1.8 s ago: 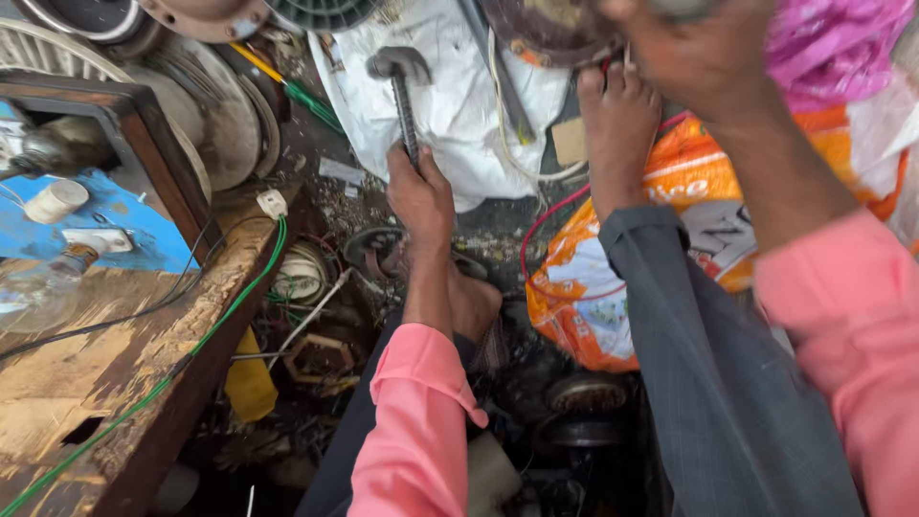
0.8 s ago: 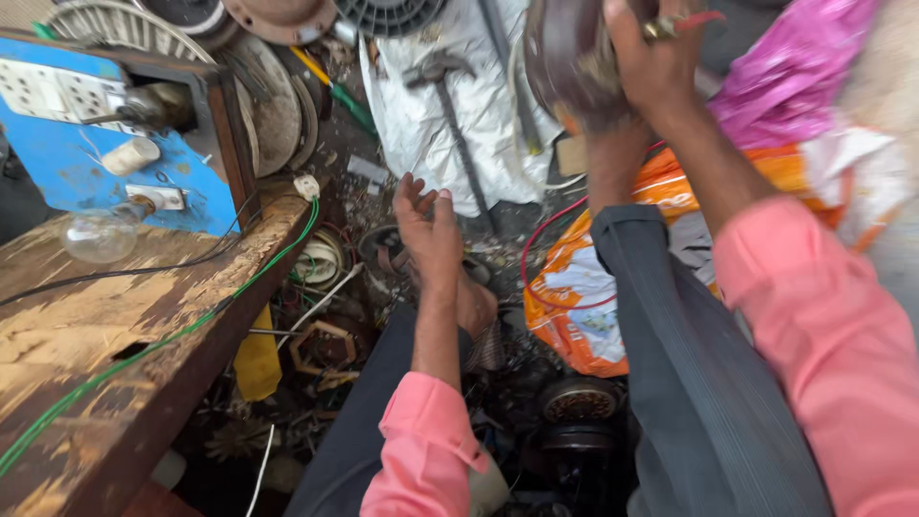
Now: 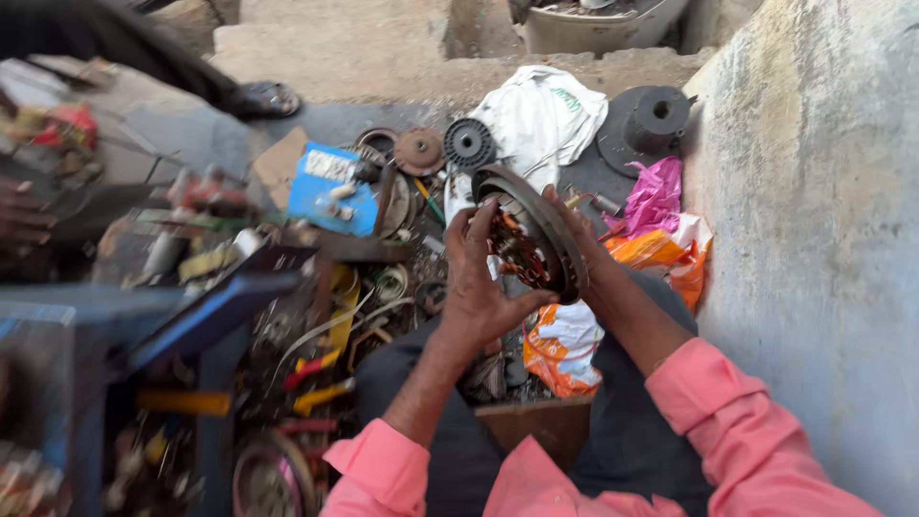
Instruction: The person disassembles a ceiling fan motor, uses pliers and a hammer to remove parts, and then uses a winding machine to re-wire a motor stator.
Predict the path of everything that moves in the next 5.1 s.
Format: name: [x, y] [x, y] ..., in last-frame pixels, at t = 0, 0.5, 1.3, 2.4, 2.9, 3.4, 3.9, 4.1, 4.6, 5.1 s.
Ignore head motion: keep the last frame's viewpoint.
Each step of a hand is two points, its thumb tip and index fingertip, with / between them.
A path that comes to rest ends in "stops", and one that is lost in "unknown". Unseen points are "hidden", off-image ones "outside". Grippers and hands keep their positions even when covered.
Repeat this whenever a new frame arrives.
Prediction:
fan motor housing with copper-wound stator: [528, 237] [499, 314] [450, 410] [382, 439] [476, 371] [419, 419] stops
round grey metal motor cover: [273, 477] [273, 477] [273, 477] [273, 477] [273, 477] [273, 477] [273, 477] [287, 481] [317, 456] [321, 453]
pink metal rotor ring: [270, 481] [270, 481] [270, 481] [270, 481] [270, 481] [270, 481] [270, 481] [283, 483] [301, 472] [312, 461]
checkered cloth rag: hidden hidden hidden [389, 402] [389, 402] [389, 402] [397, 503] outside outside outside
left hand: [558, 303]/[489, 201] [473, 372]/[489, 412] [392, 456]/[388, 441] [442, 341]/[464, 335] [448, 360]/[432, 345] [500, 409]/[496, 403] [459, 453]/[463, 440] [407, 473]/[426, 461] [375, 479]/[398, 461] [372, 485]/[395, 470]
right hand: [558, 188]/[500, 199] [527, 256]/[460, 273] [511, 345]/[468, 341] [470, 337]/[457, 339] [589, 240]/[617, 269] [567, 280]/[603, 284] [346, 509]/[346, 473] [361, 505]/[359, 469] [368, 506]/[366, 465] [374, 499]/[370, 461]

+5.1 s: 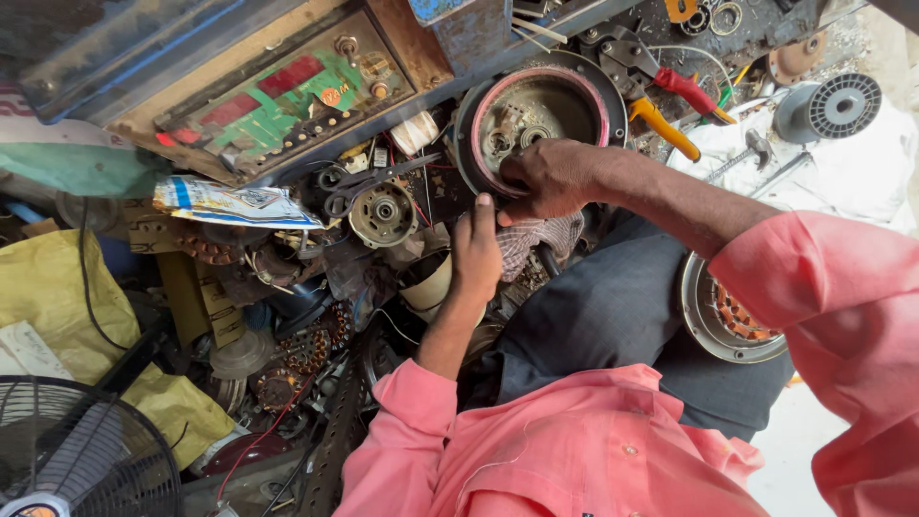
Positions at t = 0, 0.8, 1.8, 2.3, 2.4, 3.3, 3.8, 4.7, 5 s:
left hand: [484, 200]/[502, 214] [493, 197]/[504, 204] [496, 269]/[493, 257] [506, 253]/[511, 239] [512, 259]/[513, 239] [476, 60]/[443, 30] [463, 21]/outside [528, 135]/[530, 139] [520, 137]/[510, 122]
right hand: [508, 225]/[520, 189] [515, 222]/[520, 199] [579, 154]/[608, 134] [519, 133]/[518, 102] [515, 124]/[516, 99] [595, 121]/[598, 107] [643, 144]/[649, 139] [658, 179]/[660, 178] [642, 200]/[643, 193]

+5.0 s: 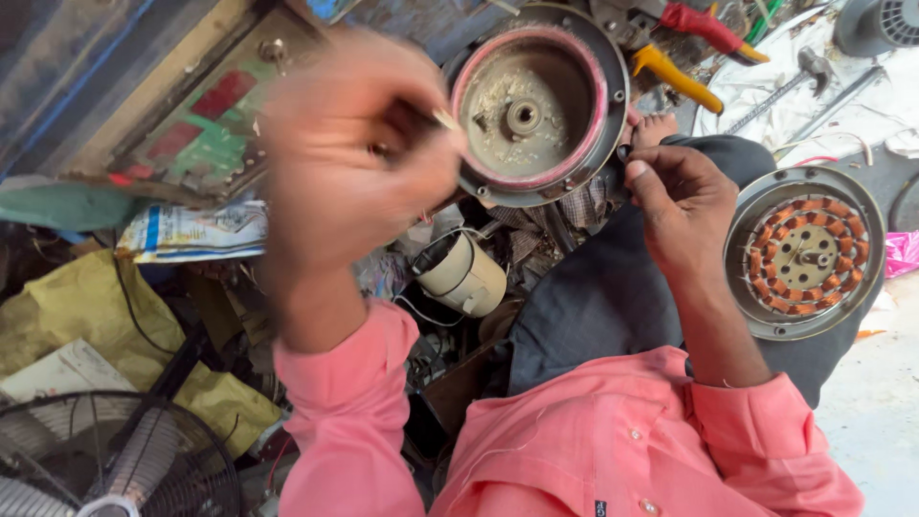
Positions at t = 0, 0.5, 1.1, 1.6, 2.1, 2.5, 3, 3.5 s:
left hand: [443, 128]/[427, 113] outside [498, 95]/[501, 100] [505, 73]/[500, 59] [311, 27]/[313, 7] [502, 81]/[494, 96] [509, 84]/[500, 75] outside
right hand: [638, 165]/[639, 157] [624, 171]/[625, 163] [624, 166]/[623, 154] [629, 166]/[629, 153] [635, 164]/[635, 152] [634, 163]/[633, 152] [636, 169]/[637, 155] [526, 203]/[512, 157]

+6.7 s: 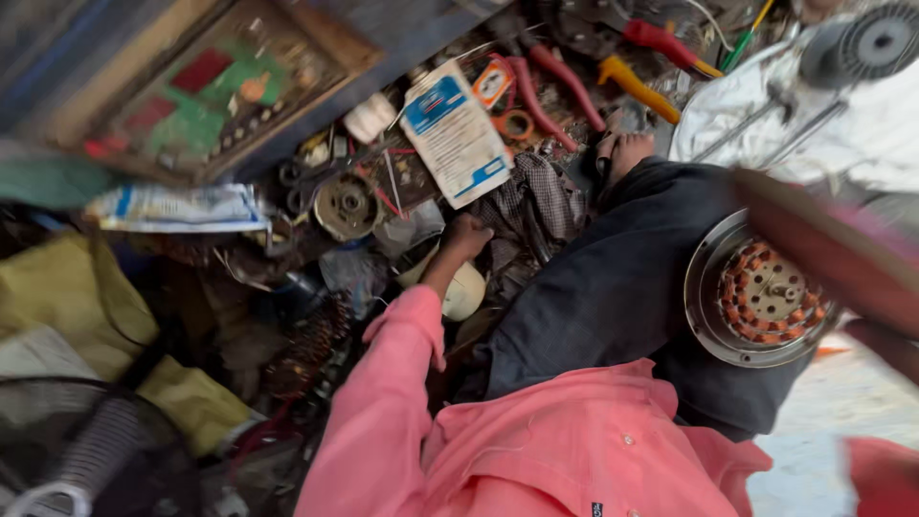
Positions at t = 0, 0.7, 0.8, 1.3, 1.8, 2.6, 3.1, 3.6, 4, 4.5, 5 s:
round grey metal motor cover: hidden [524, 254] [516, 255] [502, 279] [489, 275] [490, 169] [478, 152] stops
pink metal rotor ring: hidden [535, 252] [528, 249] [499, 277] [456, 265] [635, 237] [649, 214] [636, 240] [629, 267] [677, 256] [669, 251]
checkered cloth rag: [534, 204] [464, 259] [456, 279] [467, 224] hidden hidden hidden [504, 280] [596, 238] [596, 225] [601, 226]
left hand: [504, 223]/[491, 217] [465, 272]/[469, 256] [441, 265]/[459, 256] [445, 254]/[470, 260] [439, 262]/[447, 274] [422, 199]/[442, 204] [418, 219]/[439, 216] [459, 280]/[475, 279] [593, 315]/[617, 297] [673, 354]/[685, 340] [627, 332]/[657, 317]

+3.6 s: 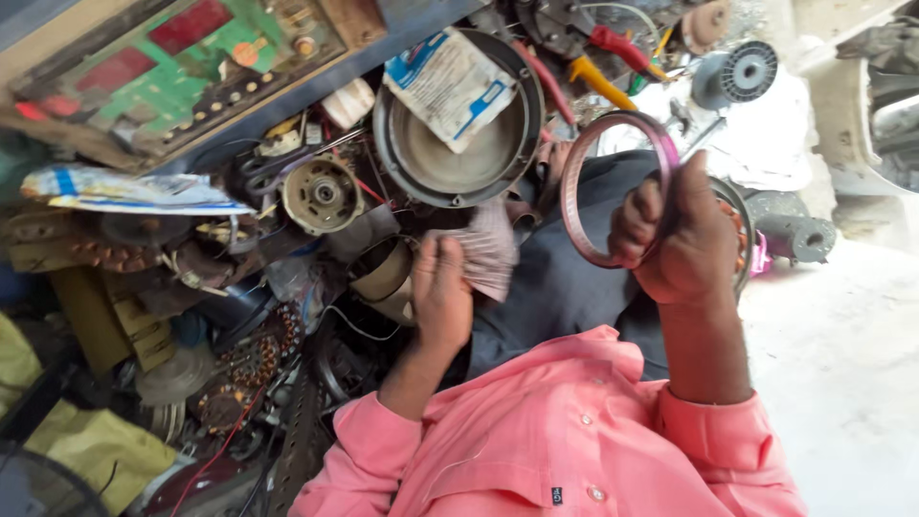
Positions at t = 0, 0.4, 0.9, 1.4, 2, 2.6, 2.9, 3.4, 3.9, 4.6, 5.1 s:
pink metal rotor ring: [620, 190] [626, 204] [676, 178] [663, 181] [645, 217] [615, 201] [605, 215] [684, 238] [737, 276] [687, 270] [683, 275]
checkered cloth rag: [488, 250] [580, 197] [585, 183] [588, 184] [569, 177] [554, 197] [543, 191] [510, 220] [565, 184] stops
left hand: [450, 246]/[466, 245] [592, 259]/[617, 234] [673, 277]/[683, 262] [630, 265]/[657, 245] [571, 259]/[586, 245] [619, 286]/[631, 268] [563, 273]/[574, 259] [481, 235]/[482, 225] [735, 236]/[740, 203] [720, 224]/[728, 209] [703, 231]/[702, 225]
right hand: [716, 154]/[665, 222] [716, 219]/[687, 283] [768, 194]/[723, 196] [735, 199]/[707, 208] [700, 174]/[663, 190] [671, 178]/[654, 173] [659, 166]/[632, 166] [803, 223]/[770, 213] [859, 289]/[810, 276] [777, 281]/[760, 278] [765, 282]/[758, 284]

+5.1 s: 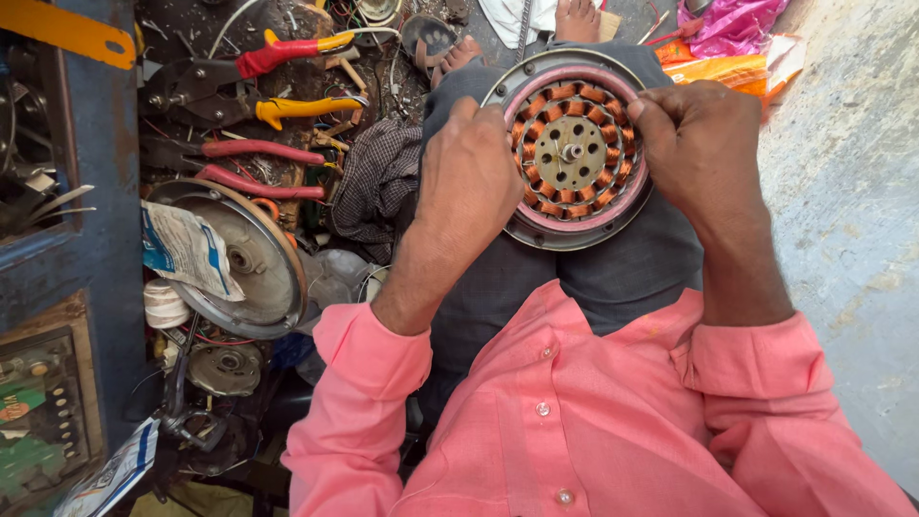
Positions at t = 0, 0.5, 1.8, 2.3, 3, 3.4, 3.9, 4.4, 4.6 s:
pink metal rotor ring: [573, 148] [588, 162] stops
blue metal machine door: hidden hidden [8, 221] [44, 196] [17, 159] outside outside outside [6, 131]
left hand: [501, 141]/[497, 133] [585, 113]/[595, 47] [13, 302]/outside [27, 293]/outside [20, 298]/outside [23, 292]/outside [15, 299]/outside [27, 301]/outside [46, 296]/outside
right hand: [638, 108]/[641, 107] [742, 98]/[709, 27] [236, 292]/[184, 236] [180, 207]/[63, 168] [91, 214]/[69, 168] [146, 241]/[93, 212] [152, 237]/[65, 223] [160, 251]/[109, 217] [190, 225]/[157, 214]

